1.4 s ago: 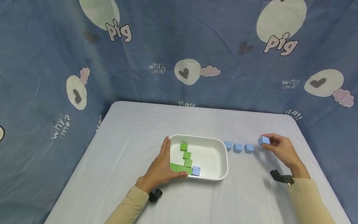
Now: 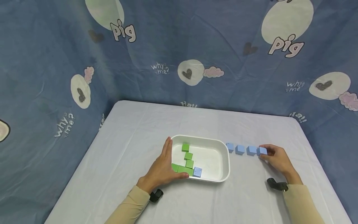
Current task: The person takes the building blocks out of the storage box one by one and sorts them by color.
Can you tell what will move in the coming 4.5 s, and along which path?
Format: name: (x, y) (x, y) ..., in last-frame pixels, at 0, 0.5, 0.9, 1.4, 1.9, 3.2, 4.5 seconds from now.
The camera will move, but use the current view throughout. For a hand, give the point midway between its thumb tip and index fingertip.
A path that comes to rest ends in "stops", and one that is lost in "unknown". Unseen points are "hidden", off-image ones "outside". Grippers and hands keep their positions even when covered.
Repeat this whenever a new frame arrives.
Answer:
right hand: (253, 151) (259, 146) (254, 138) (237, 134) (215, 135) (189, 162) (194, 174)

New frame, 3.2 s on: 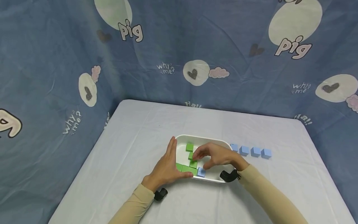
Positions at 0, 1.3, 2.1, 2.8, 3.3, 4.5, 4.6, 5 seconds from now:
light blue cube block: (201, 172) (204, 172) (202, 170) (199, 150) (215, 140) (270, 138) (274, 138) (284, 145)
right hand: (193, 162) (199, 174) (198, 169) (193, 151) (209, 140) (262, 136) (265, 137) (276, 143)

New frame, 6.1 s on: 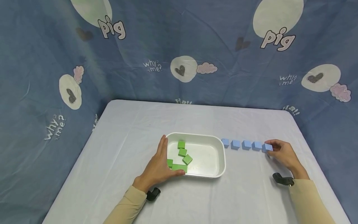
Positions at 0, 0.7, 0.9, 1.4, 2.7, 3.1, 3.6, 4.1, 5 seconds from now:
right hand: (259, 147) (258, 135) (252, 131) (236, 127) (196, 132) (185, 143) (179, 153) (180, 161) (184, 161)

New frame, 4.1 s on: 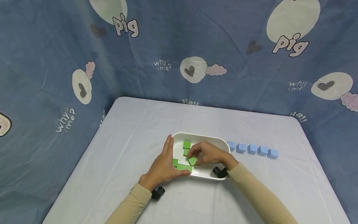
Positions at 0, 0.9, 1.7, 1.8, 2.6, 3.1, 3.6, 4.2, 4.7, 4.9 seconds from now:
green block: (192, 161) (195, 162) (199, 149) (200, 148) (215, 141) (225, 142) (234, 144) (239, 150) (241, 154) (240, 156)
right hand: (186, 161) (190, 162) (193, 151) (194, 149) (209, 142) (219, 144) (227, 145) (231, 150) (233, 154) (232, 157)

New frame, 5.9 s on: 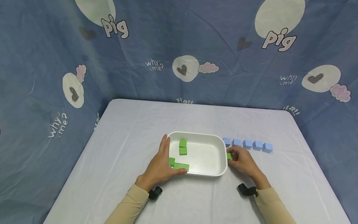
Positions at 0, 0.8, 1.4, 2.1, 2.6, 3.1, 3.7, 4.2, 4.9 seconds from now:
right hand: (220, 156) (230, 137) (215, 128) (200, 126) (188, 132) (181, 138) (178, 145) (179, 151) (180, 152)

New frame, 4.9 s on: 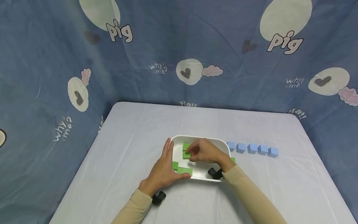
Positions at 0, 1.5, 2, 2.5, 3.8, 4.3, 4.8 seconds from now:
green block: (187, 155) (187, 154) (188, 151) (202, 139) (245, 145) (247, 153) (244, 159)
right hand: (183, 156) (183, 155) (184, 151) (198, 141) (238, 146) (240, 153) (238, 159)

